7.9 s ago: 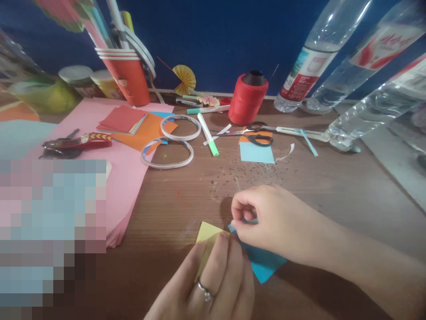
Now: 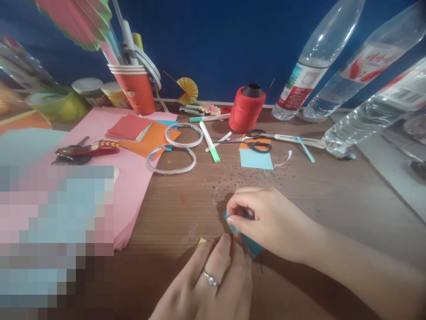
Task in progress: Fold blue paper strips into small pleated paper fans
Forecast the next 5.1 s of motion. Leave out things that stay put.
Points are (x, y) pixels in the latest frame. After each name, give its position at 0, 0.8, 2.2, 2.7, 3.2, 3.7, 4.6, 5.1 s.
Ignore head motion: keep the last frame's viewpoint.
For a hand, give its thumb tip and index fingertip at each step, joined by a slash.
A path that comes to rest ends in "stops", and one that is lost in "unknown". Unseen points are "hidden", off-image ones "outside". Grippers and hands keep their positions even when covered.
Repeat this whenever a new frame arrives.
left hand: (232, 288)/(246, 257) (231, 284)/(247, 257) (227, 270)/(244, 239) (217, 269)/(248, 243) (227, 259)/(257, 251) (229, 293)/(230, 239) (245, 230)/(253, 194) (186, 119)/(189, 111)
right hand: (238, 216)/(236, 225) (233, 215)/(236, 215) (247, 169)/(240, 187) (252, 159)/(244, 178) (265, 187)/(255, 200) (272, 158)/(263, 156) (337, 138)/(322, 131) (344, 140)/(345, 125)

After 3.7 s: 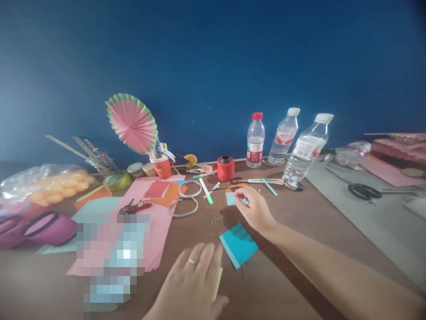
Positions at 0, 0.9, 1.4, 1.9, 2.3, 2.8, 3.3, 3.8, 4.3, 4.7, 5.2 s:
light blue paper strip: (270, 188) (270, 188) (270, 188) (267, 186) (249, 187) (232, 215) (238, 219) stops
thin white tape roll: (190, 188) (190, 188) (190, 188) (190, 188) (189, 190) (189, 190) (200, 169) (228, 190) (228, 191) (228, 196) (223, 195)
left hand: (223, 288)/(221, 252) (227, 243)/(229, 221) (193, 182)/(195, 176) (186, 192)/(190, 191) (180, 193)/(186, 192) (180, 197)/(187, 193) (195, 182)/(197, 178) (234, 206)/(237, 205) (233, 205)/(236, 199) (234, 204)/(237, 204) (226, 198)/(230, 204)
right hand: (240, 199)/(235, 199) (273, 183)/(266, 179) (288, 180)/(287, 171) (271, 187)/(270, 189) (254, 192)/(251, 191) (238, 214)/(236, 216) (242, 205)/(236, 204) (243, 198)/(239, 188) (242, 196)/(249, 193) (245, 194)/(242, 189) (244, 197)/(244, 181)

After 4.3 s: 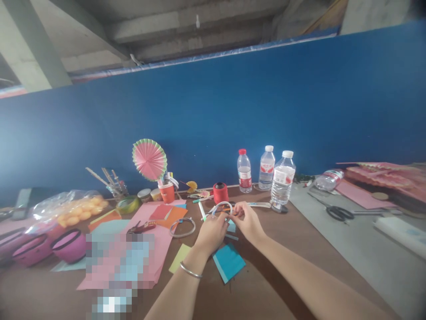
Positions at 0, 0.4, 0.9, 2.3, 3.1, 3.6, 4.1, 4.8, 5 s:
light blue paper strip: (232, 236) (232, 236) (232, 236) (232, 236) (232, 236) (232, 236) (232, 236) (227, 227) (231, 213)
thin white tape roll: (222, 212) (222, 216) (218, 216) (198, 213) stops
left hand: (225, 224)/(229, 219) (226, 223)/(229, 223) (220, 218)/(224, 224) (204, 217)/(208, 213) (215, 211)/(217, 214) (209, 209)/(215, 211) (211, 211)/(220, 213) (204, 211)/(210, 211) (214, 213)/(217, 213)
right hand: (232, 215)/(238, 213) (235, 214)/(232, 209) (234, 216)/(233, 202) (235, 214)/(233, 208) (232, 214)/(227, 210) (230, 215)/(227, 205) (230, 221)/(227, 221) (231, 230)/(226, 225) (230, 219)/(230, 215)

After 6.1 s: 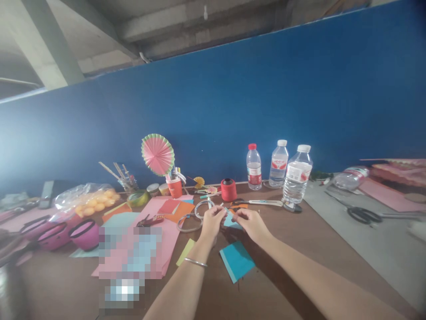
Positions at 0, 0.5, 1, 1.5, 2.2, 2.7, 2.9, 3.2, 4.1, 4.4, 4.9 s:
left hand: (226, 210)/(226, 213) (228, 213)/(229, 216) (232, 213)/(234, 217) (232, 212)/(233, 215) (231, 211)/(233, 214) (232, 212)/(234, 213) (233, 212)/(235, 213) (233, 212)/(235, 215) (227, 206)/(232, 209) (234, 211)/(232, 206) (230, 213)/(232, 210)

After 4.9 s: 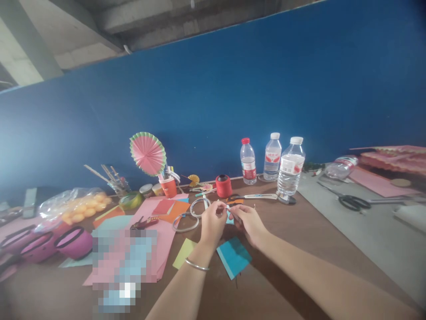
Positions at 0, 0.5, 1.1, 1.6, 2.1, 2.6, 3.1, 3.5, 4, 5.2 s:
left hand: (225, 210)/(227, 207) (227, 211)/(230, 209) (229, 209)/(226, 205) (230, 209)/(228, 206) (230, 207)/(228, 206) (227, 208)/(224, 206) (227, 207)/(224, 206) (228, 207)/(224, 206) (221, 203)/(217, 202) (225, 203)/(226, 205)

